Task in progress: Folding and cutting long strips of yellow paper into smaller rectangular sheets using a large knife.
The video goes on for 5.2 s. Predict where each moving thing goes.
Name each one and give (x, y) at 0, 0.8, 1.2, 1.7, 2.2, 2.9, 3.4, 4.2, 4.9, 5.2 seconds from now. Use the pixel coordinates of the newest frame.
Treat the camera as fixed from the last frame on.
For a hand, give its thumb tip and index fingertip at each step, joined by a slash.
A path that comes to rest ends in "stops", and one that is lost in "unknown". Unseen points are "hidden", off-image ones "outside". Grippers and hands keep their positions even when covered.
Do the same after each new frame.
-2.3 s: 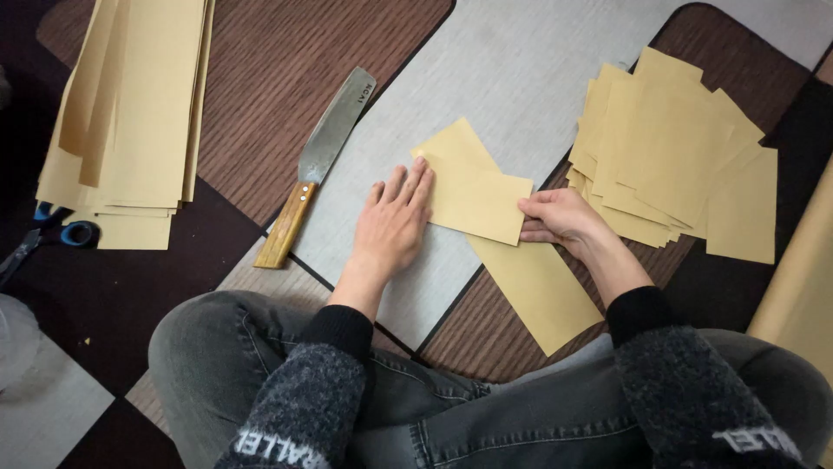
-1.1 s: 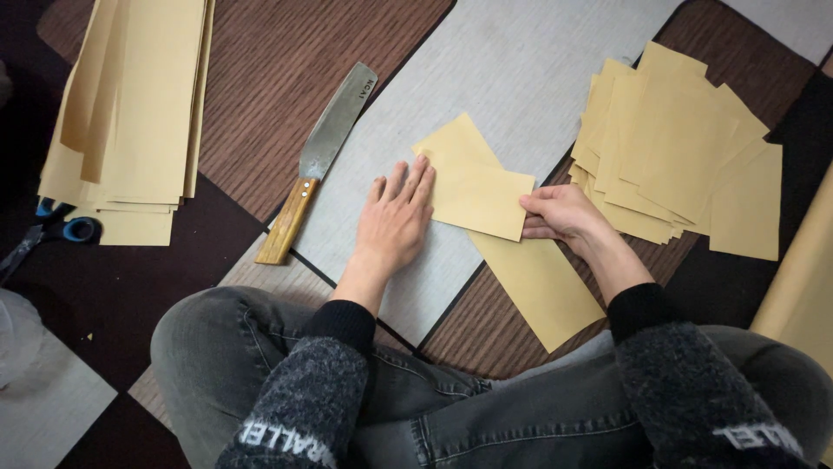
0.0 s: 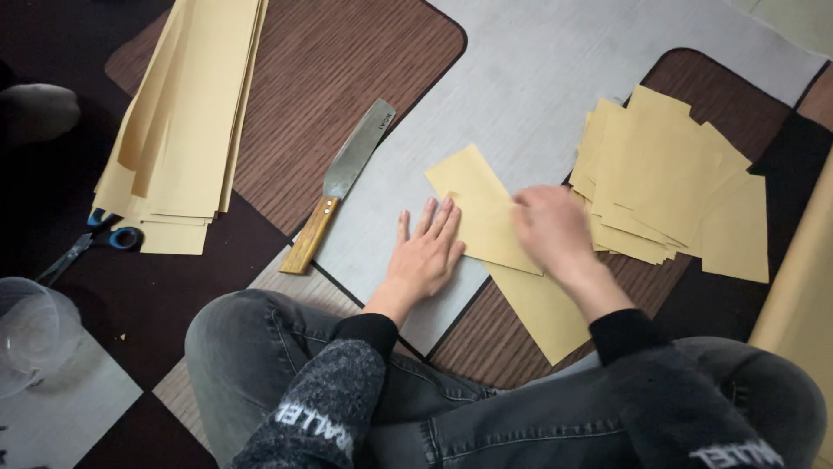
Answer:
folded yellow paper sheet: (495, 234) (499, 235) (499, 234) (500, 233) (499, 234) (498, 236) (497, 231) (498, 254) (498, 268) (499, 273)
left hand: (461, 245)/(455, 210) (457, 259)/(452, 221) (457, 291)/(457, 249) (454, 291)/(455, 252) (455, 290)/(457, 252) (446, 273)/(454, 247) (439, 279)/(451, 256) (437, 263)/(437, 239) (471, 240)/(464, 244) (462, 229)/(459, 233)
right hand: (516, 211)/(517, 203) (464, 225)/(458, 204) (467, 228)/(462, 204) (461, 242)/(446, 219) (464, 224)/(448, 202) (465, 228)/(450, 202) (465, 226)/(450, 196) (498, 251)/(513, 217) (510, 268)/(514, 265) (507, 277)/(514, 272)

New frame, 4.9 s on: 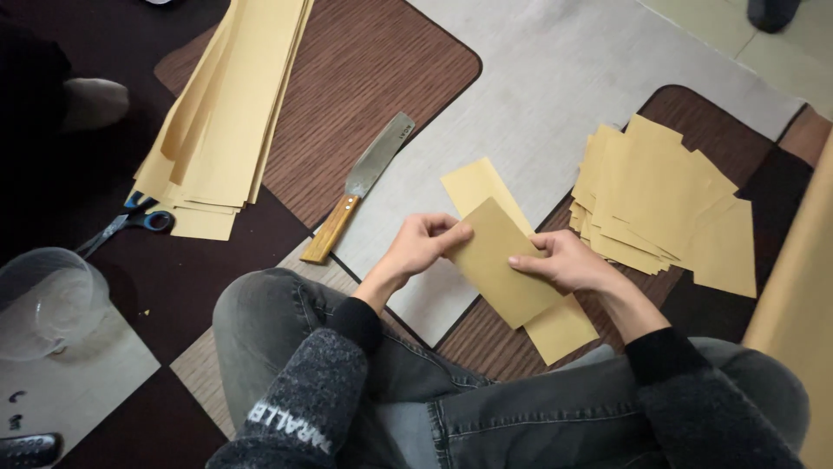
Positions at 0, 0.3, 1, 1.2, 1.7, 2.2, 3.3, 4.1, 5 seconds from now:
folded yellow paper sheet: (502, 262) (503, 266) (503, 255) (506, 260) (492, 272) (494, 264) (541, 212) (548, 207) (574, 194)
large knife with wooden handle: (359, 184) (359, 184) (359, 184) (359, 184) (359, 184) (359, 184) (359, 185) (399, 171) (401, 180)
left hand: (480, 231)/(472, 237) (472, 221)/(468, 227) (454, 223)/(446, 166) (460, 218)/(466, 200) (470, 224)/(467, 210) (465, 212)/(463, 224) (353, 207)/(336, 190) (385, 204)/(367, 175) (384, 211)/(372, 184)
right hand: (513, 264)/(516, 263) (510, 271)/(516, 268) (518, 254)/(519, 259) (514, 259)/(513, 264) (490, 276)/(505, 290) (493, 279)/(508, 285) (551, 226)/(543, 224) (554, 223)/(551, 219) (584, 210)/(576, 209)

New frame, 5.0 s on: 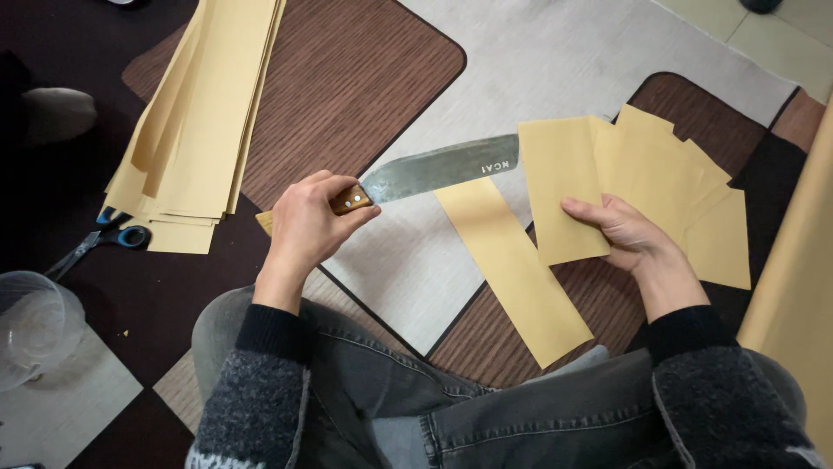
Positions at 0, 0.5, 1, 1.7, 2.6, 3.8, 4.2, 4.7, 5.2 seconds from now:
folded yellow paper sheet: (564, 190) (562, 190) (521, 213) (526, 215) (516, 220) (529, 217) (509, 228) (526, 218) (512, 231)
large knife with wooden handle: (387, 182) (387, 182) (437, 198) (420, 195) (434, 197) (415, 194) (441, 201) (414, 194) (433, 201)
left hand: (370, 215)/(357, 188) (371, 214)/(356, 187) (418, 229)/(406, 203) (403, 224)/(393, 199) (415, 226)/(404, 201) (399, 225)/(387, 198) (424, 227)/(413, 203) (396, 224)/(385, 198) (415, 229)/(406, 205)
right hand: (575, 207)/(567, 206) (572, 205)/(565, 207) (526, 231)/(528, 230) (531, 233)/(536, 231) (522, 239)/(528, 238) (531, 235)/(538, 231) (515, 247)/(522, 245) (530, 236)/(537, 233) (518, 248)/(525, 245)

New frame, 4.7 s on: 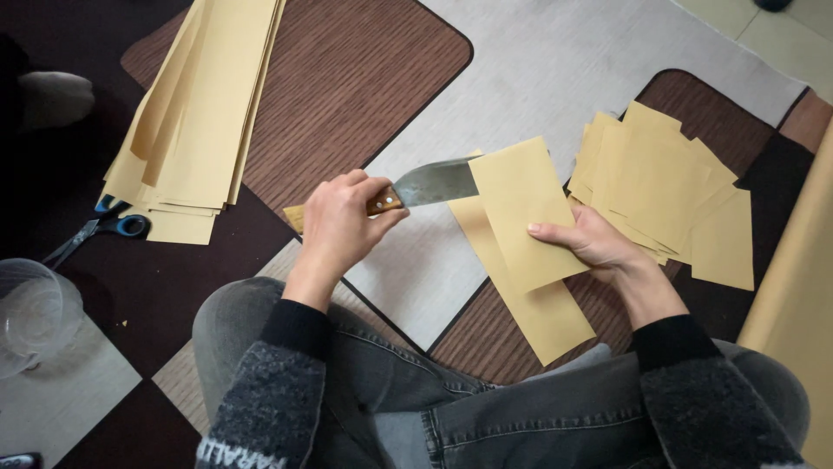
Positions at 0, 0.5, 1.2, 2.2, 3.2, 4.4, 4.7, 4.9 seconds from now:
folded yellow paper sheet: (528, 214) (514, 226) (507, 234) (507, 239) (503, 249) (509, 226) (518, 220) (512, 216)
large knife with wooden handle: (416, 188) (436, 195) (444, 200) (443, 200) (442, 201) (363, 165) (367, 178) (370, 179)
left hand: (398, 218)/(387, 191) (416, 223)/(407, 199) (425, 226)/(416, 202) (419, 226)/(412, 200) (420, 227)/(413, 202) (362, 195)/(346, 176) (362, 210)/(347, 194) (412, 201)/(394, 181)
right hand: (532, 231)/(539, 229) (520, 244)/(527, 241) (514, 250)/(522, 250) (516, 257)/(524, 254) (510, 265)/(521, 263) (512, 247)/(521, 245) (515, 240)/(522, 238) (513, 232)/(517, 236)

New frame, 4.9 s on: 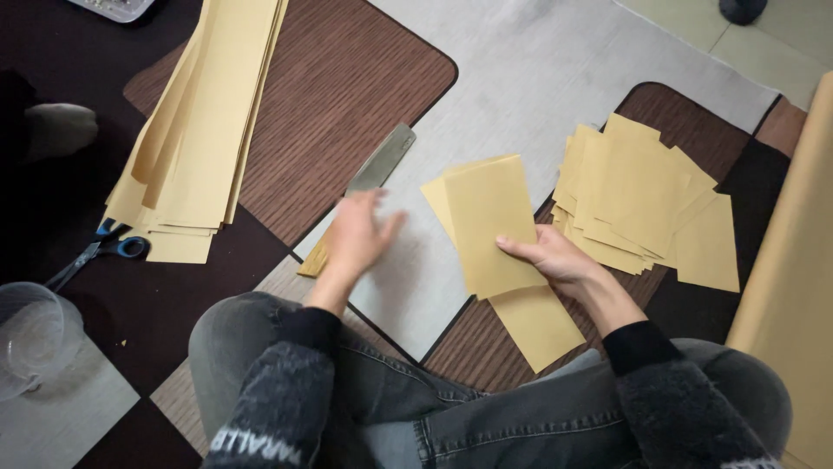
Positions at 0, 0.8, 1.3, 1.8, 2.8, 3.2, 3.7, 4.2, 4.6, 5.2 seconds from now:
folded yellow paper sheet: (495, 227) (488, 193) (694, 175) (667, 199) (656, 199) stops
long yellow paper strip: (502, 266) (502, 266) (502, 266) (502, 266) (499, 256) (476, 244) (420, 223) (467, 232) (461, 247) (465, 247)
left hand: (400, 216)/(382, 197) (459, 236)/(451, 234) (450, 250)/(441, 238) (451, 261)/(445, 246) (441, 259)/(437, 244) (433, 205)/(427, 219) (352, 193)/(361, 197) (456, 256)/(474, 208) (477, 288)/(481, 242) (486, 280)/(481, 238)
right hand: (498, 243)/(502, 246) (509, 233)/(511, 228) (688, 217)/(682, 216) (725, 215)/(750, 228) (509, 253)/(511, 254) (503, 249)/(497, 241) (513, 246)/(517, 240) (511, 243)/(510, 247) stops

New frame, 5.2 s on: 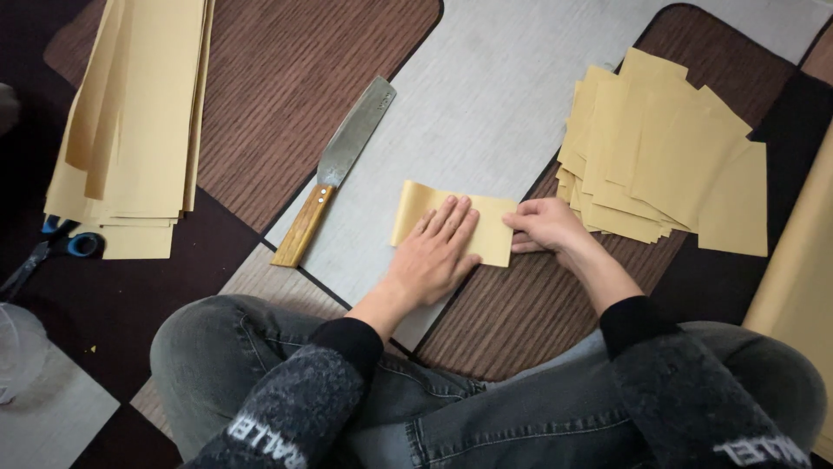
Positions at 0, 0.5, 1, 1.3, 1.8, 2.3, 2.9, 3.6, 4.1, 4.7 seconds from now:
long yellow paper strip: (454, 224) (473, 210) (472, 210) (471, 211) (472, 211) (472, 210) (468, 213) (468, 217) (469, 215) (462, 215)
left hand: (479, 258)/(474, 210) (434, 227)/(430, 181) (437, 227)/(430, 183) (437, 227)/(431, 184) (437, 226)/(431, 185) (436, 227)/(430, 184) (437, 229)/(430, 186) (437, 232)/(430, 190) (435, 254)/(425, 208) (428, 269)/(425, 227)
right hand: (507, 216)/(511, 221) (522, 202)/(523, 210) (525, 202)/(525, 209) (525, 202)/(526, 210) (525, 202)/(525, 208) (525, 201)/(526, 208) (535, 202)/(540, 206) (445, 216)/(433, 187) (442, 210)/(437, 195) (433, 224)/(414, 202)

